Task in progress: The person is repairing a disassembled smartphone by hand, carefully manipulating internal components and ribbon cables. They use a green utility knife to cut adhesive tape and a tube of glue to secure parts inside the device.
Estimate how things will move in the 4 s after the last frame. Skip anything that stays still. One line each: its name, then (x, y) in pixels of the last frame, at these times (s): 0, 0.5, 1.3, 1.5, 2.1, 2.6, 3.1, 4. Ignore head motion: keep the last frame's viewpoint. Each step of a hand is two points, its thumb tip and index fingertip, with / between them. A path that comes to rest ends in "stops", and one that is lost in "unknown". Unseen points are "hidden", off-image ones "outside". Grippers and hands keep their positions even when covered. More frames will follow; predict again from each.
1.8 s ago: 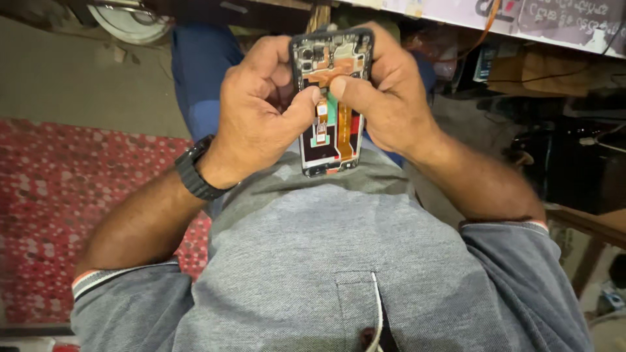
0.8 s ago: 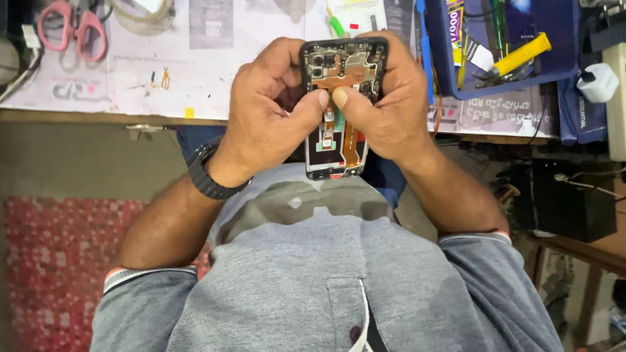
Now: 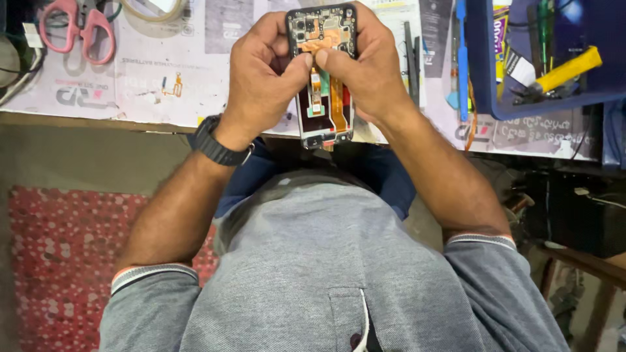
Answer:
disassembled smartphone: (324, 78) (313, 61) (312, 62) (318, 64) (313, 68) (312, 61) (306, 51) (313, 51)
left hand: (312, 53)/(312, 22) (300, 39)/(299, 10) (302, 41)/(306, 13) (307, 46)/(311, 22) (301, 52)/(305, 28) (298, 38)/(299, 13) (292, 29)/(290, 4) (289, 33)/(297, 15)
right hand: (323, 54)/(321, 22) (310, 39)/(308, 13) (347, 24)/outside (327, 104)/(337, 61) (353, 112)/(354, 72) (441, 37)/outside (324, 27)/outside (312, 39)/(318, 15)

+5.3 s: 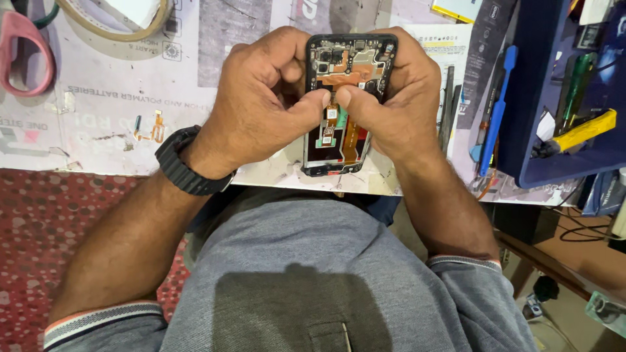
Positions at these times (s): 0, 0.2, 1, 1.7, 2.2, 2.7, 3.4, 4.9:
disassembled smartphone: (343, 107) (345, 105) (341, 104) (342, 105) (341, 105) (341, 103) (339, 107) (341, 82)
left hand: (324, 92)/(322, 68) (321, 89)/(317, 75) (326, 89)/(312, 73) (326, 88)/(312, 64) (323, 88)/(309, 69) (324, 89)/(309, 71) (325, 88)/(314, 67) (323, 71)/(302, 56)
right hand: (344, 88)/(356, 63) (344, 88)/(358, 59) (345, 85)/(356, 59) (343, 86)/(353, 58) (340, 90)/(354, 56) (342, 82)/(353, 59) (336, 88)/(349, 61) (325, 111)/(330, 86)

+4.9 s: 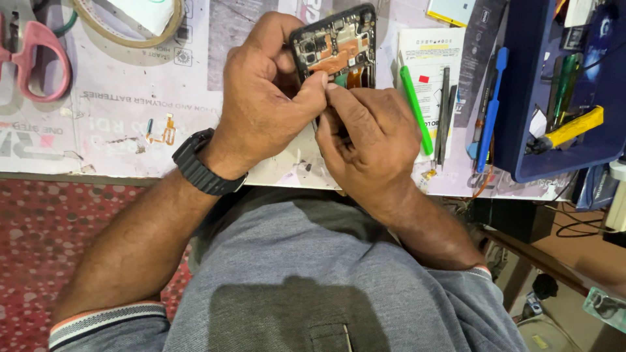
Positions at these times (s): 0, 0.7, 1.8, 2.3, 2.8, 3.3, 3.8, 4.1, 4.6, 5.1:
left hand: (323, 73)/(303, 58) (322, 79)/(318, 53) (321, 84)/(318, 52) (325, 89)/(315, 57) (325, 90)/(315, 58) (320, 87)/(316, 59) (320, 90)/(316, 62) (319, 87)/(314, 62) (322, 89)/(310, 60) (320, 87)/(308, 56)
right hand: (326, 111)/(331, 87) (332, 112)/(339, 88) (330, 117)/(336, 92) (329, 119)/(336, 92) (324, 122)/(337, 95) (329, 122)/(337, 98) (326, 119)/(334, 97) (327, 120)/(335, 95) (322, 121)/(333, 95) (343, 87)/(385, 22)

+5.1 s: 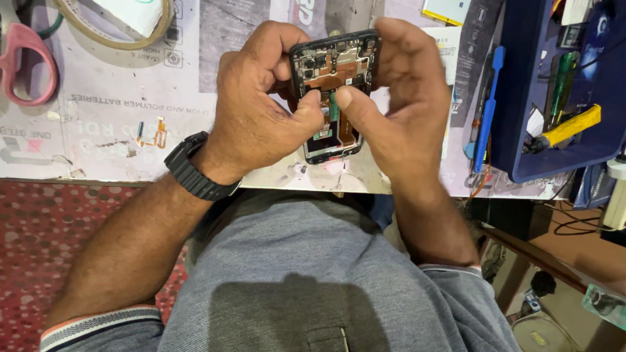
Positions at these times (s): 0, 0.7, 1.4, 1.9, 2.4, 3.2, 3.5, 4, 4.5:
disassembled smartphone: (335, 98) (334, 104) (329, 106) stops
left hand: (317, 91)/(305, 60) (312, 91)/(308, 65) (321, 90)/(307, 64) (321, 90)/(307, 64) (317, 90)/(307, 64) (304, 79)/(307, 65) (300, 79)/(308, 57) (305, 84)/(314, 40) (313, 87)/(316, 48)
right hand: (340, 92)/(383, 26) (332, 88)/(346, 54) (326, 90)/(341, 62) (326, 91)/(340, 58) (324, 91)/(340, 58) (333, 88)/(341, 50) (339, 90)/(338, 59) (343, 78)/(335, 45) (329, 89)/(335, 53)

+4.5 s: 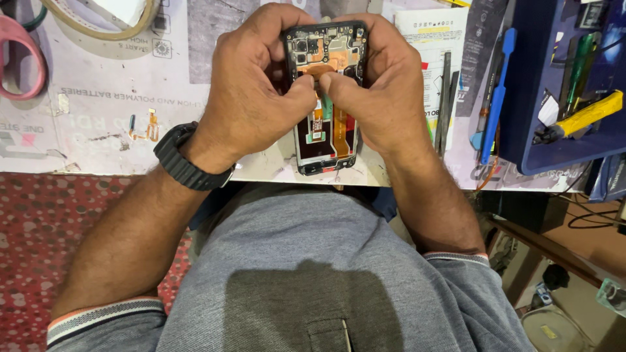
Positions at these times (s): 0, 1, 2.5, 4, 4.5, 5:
left hand: (309, 74)/(312, 32) (303, 70)/(312, 33) (311, 73)/(311, 20) (315, 74)/(314, 31) (307, 73)/(319, 24) (308, 66)/(308, 52)
right hand: (327, 77)/(333, 38) (339, 81)/(338, 45) (325, 81)/(324, 52) (329, 78)/(325, 60) (325, 80)/(328, 55) (330, 101)/(329, 47)

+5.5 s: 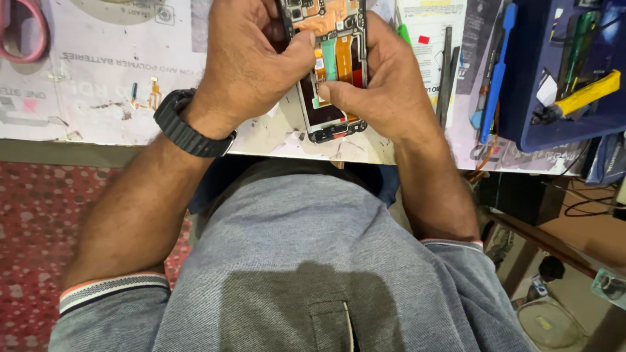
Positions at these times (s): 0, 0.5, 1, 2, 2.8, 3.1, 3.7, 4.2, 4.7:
left hand: (313, 30)/(310, 29) (313, 31)/(317, 10) (312, 32)/outside (314, 34)/(309, 33) (311, 36)/(310, 36) (313, 39)/(304, 36) (311, 42)/(309, 35) (313, 41)/(312, 41) (313, 39)/(312, 44)
right hand: (323, 88)/(328, 36) (322, 75)/(323, 31) (324, 70)/(324, 40) (343, 54)/(329, 39) (326, 51)/(327, 44) (320, 58)/(323, 40) (317, 74)/(325, 46) (323, 79)/(328, 46) (324, 95)/(329, 52)

